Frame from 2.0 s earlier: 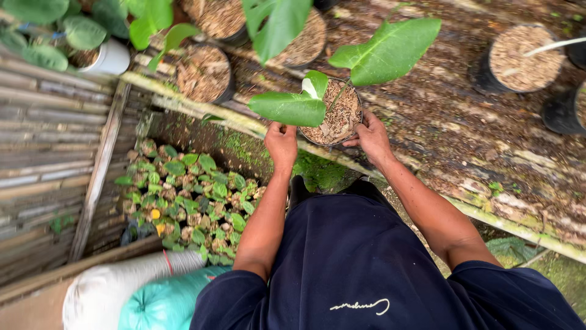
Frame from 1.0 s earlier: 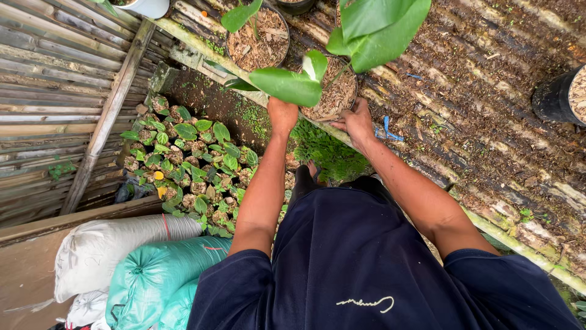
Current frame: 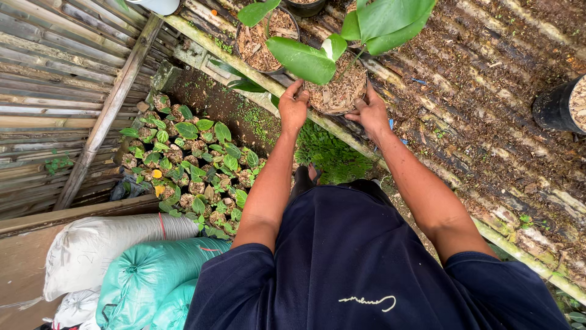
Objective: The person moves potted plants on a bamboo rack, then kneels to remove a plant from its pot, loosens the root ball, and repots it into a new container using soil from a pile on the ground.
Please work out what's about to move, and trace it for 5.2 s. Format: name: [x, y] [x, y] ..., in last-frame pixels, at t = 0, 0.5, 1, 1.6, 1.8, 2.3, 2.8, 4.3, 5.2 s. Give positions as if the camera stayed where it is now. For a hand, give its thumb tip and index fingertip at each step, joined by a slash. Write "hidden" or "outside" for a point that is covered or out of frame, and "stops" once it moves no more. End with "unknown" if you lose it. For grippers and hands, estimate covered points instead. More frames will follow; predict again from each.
black pot with white-stemmed plant: [568, 105] [568, 105] [568, 105] [568, 105] [568, 105] [568, 105] [568, 105] [527, 111] [546, 184]
left hand: [306, 92]/[301, 79] [265, 71]/[252, 71] [263, 66]/[249, 60] [301, 89]/[304, 75] [303, 83]/[305, 76] [310, 79]/[308, 77] [326, 85]/[315, 83] [462, 98]/[451, 82] [450, 140]/[445, 134]
right hand: [358, 101]/[368, 80] [376, 105]/[388, 87] [387, 124]/[394, 111] [378, 118]/[383, 106] [379, 124]/[384, 113] [397, 139]/[401, 129] [411, 157]/[417, 146] [453, 282]/[463, 279] [478, 186]/[480, 184]

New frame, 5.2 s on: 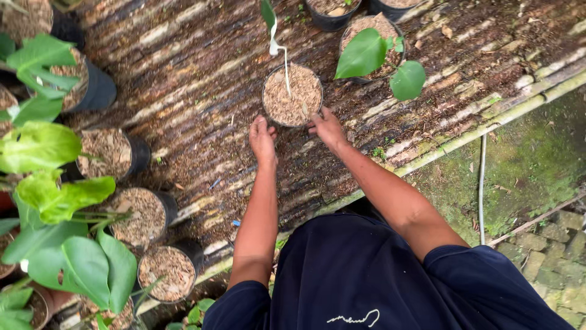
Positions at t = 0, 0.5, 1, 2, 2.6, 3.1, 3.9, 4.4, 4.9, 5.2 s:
black pot with white-stemmed plant: [292, 95] [291, 103] [190, 39] [99, 15] [89, 12] outside outside hidden hidden hidden
left hand: [262, 118]/[261, 114] [251, 133]/[240, 126] [241, 147]/[211, 143] [255, 166]/[224, 161] [256, 167]/[225, 162] [256, 154]/[223, 148] [329, 107]/[357, 97] [412, 185]/[415, 179] [416, 234]/[419, 232] [415, 229]/[417, 228]
right hand: [314, 114]/[320, 106] [311, 126]/[321, 112] [224, 55]/[222, 46] [138, 21]/[156, 8] [137, 21]/[146, 16] [195, 80]/[195, 70] [340, 143]/[357, 104] [415, 233]/[418, 231] [385, 297]/[390, 295] [394, 319]/[399, 318]

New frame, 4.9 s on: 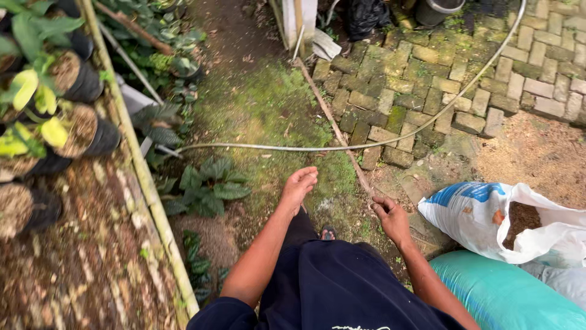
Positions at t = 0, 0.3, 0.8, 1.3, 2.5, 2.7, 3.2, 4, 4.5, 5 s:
black pot with split-leaf variegated monstera: hidden [374, 12] [374, 12] [374, 12] [182, 283] [141, 301] outside outside outside outside
black pot with yellow-green variegated monstera: hidden hidden [373, 21] [373, 21] [283, 209] [275, 214] [233, 235] outside outside outside
black pot with white-marbled monstera: hidden hidden [419, 10] [419, 10] [347, 150] [340, 153] [328, 151] [215, 217] outside outside
black pot with half-white-leaved monstera: hidden hidden hidden [418, 67] [390, 134] [383, 135] [361, 135] [167, 202] outside outside
left hand: [313, 176]/[314, 169] [311, 173]/[314, 167] [323, 162]/[325, 157] [304, 165]/[304, 162] [257, 217]/[261, 214] [266, 214]/[260, 212] [239, 225]/[226, 219] [220, 304]/[216, 300] outside outside
right hand: [374, 205]/[375, 198] [395, 200]/[396, 192] [399, 184]/[402, 176] [384, 157]/[381, 152] [372, 147]/[379, 140] [363, 145]/[372, 141] [343, 145]/[344, 138] [217, 183]/[215, 179] [150, 294]/[141, 290] outside

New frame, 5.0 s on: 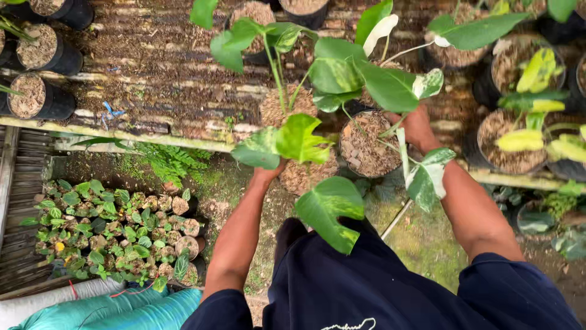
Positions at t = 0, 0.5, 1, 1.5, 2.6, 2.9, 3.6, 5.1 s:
black pot with split-leaf variegated monstera: [287, 108] [296, 108] [305, 119] [488, 165] stops
black pot with yellow-green variegated monstera: [309, 170] [321, 164] [337, 170] [531, 213] stops
black pot with white-marbled monstera: [371, 144] [383, 145] [400, 155] outside stops
black pot with half-white-leaved monstera: [385, 87] [379, 92] [406, 100] outside stops
black pot with two heart-shaped leaves: [252, 26] [252, 26] [252, 26] [252, 26] [252, 26] [252, 26] [368, 149] [344, 176]
black pot with staked plant: hidden [250, 26] [250, 26] [250, 26] [250, 26] [250, 26] [250, 26] [353, 110]
left hand: [285, 145]/[286, 139] [299, 144]/[300, 138] [313, 157]/[315, 152] [306, 154]/[310, 151] [282, 138]/[283, 135] [302, 97]/[302, 93] [339, 134]/[338, 131] [336, 151]/[340, 142]
right hand: [385, 115]/[389, 103] [393, 119]/[392, 109] [405, 124]/[406, 111] [419, 120]/[420, 112] [445, 196]/[447, 200] [455, 229]/[459, 232] [421, 151]/[425, 142] [376, 132]/[378, 124]

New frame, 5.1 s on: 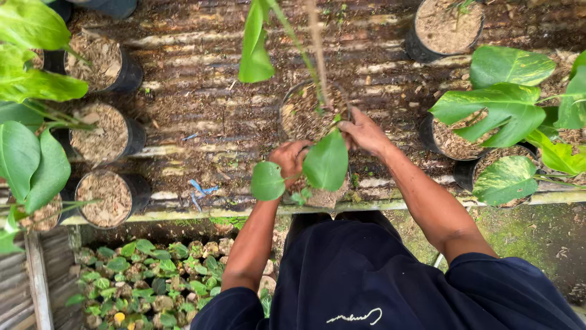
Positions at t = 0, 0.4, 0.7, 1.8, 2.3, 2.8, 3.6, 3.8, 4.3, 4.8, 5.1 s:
black pot with two heart-shaped leaves: [319, 183] [306, 200] [315, 196] [464, 223] outside [540, 302] [514, 290] [548, 308] [512, 260] [531, 286] [520, 283]
black pot with staked plant: [314, 112] [283, 137] [280, 137] [429, 127] [502, 207] [482, 213] [471, 217] [482, 222] [472, 177] [472, 192] [474, 196]
black pot with tall green-stemmed plant: [446, 26] [441, 24] [408, 46] [503, 238] [497, 295] [476, 306] [460, 299] [457, 304] [479, 291] [479, 294] [470, 295]
left hand: [306, 152]/[308, 142] [283, 177]/[279, 166] [288, 181]/[281, 170] [394, 164]/[407, 150] [452, 215]/[471, 210] [443, 213]/[457, 214] [430, 205]/[444, 215] [447, 220]/[455, 223] [440, 180]/[453, 182] [440, 202]/[454, 199] [435, 201]/[450, 200]
right hand: [343, 121]/[344, 111] [433, 45]/[421, 49] [415, 72]/[404, 74] [461, 251]/[467, 247] [447, 302]/[446, 299] [428, 302]/[429, 299] [413, 301]/[420, 301] [408, 300]/[413, 299] [429, 291]/[443, 296] [435, 297]/[444, 296] [424, 299]/[433, 293]

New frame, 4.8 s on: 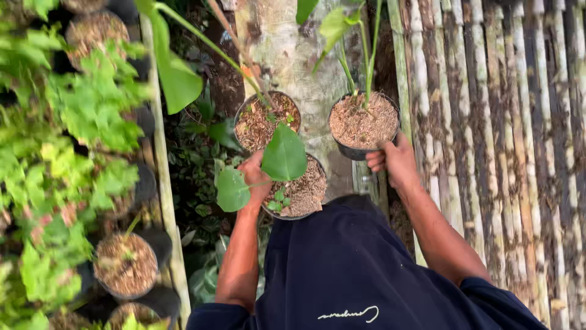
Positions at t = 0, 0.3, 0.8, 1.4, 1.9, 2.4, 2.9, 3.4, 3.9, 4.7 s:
black pot with two heart-shaped leaves: [294, 186] [295, 189] [298, 185] [308, 184] [303, 184] [317, 159] [320, 179] [317, 179] [305, 183] [282, 215]
black pot with staked plant: [266, 124] [272, 119] [270, 120] [290, 119] [271, 125] [282, 114] [287, 131] [277, 127] [270, 127] [237, 155]
black pot with tall green-stemmed plant: [364, 124] [364, 135] [356, 127] [372, 133] [360, 138] [385, 127] [377, 147] [374, 136] [373, 143] [335, 157]
left hand: [277, 158]/[272, 145] [277, 159]/[274, 147] [271, 161]/[274, 146] [287, 153]/[285, 141] [283, 156]/[280, 150] [295, 133]/[289, 129] [298, 151]/[294, 146] [294, 152]/[291, 147] [285, 154]/[281, 148] [260, 186]/[255, 180]
right hand: [383, 141]/[384, 127] [386, 153]/[381, 140] [376, 141]/[372, 133] [394, 153]/[390, 143] [380, 154]/[375, 147] [403, 147]/[399, 139] [393, 166]/[393, 155] [393, 160]/[394, 146] [391, 167]/[388, 153] [356, 179]/[353, 166]

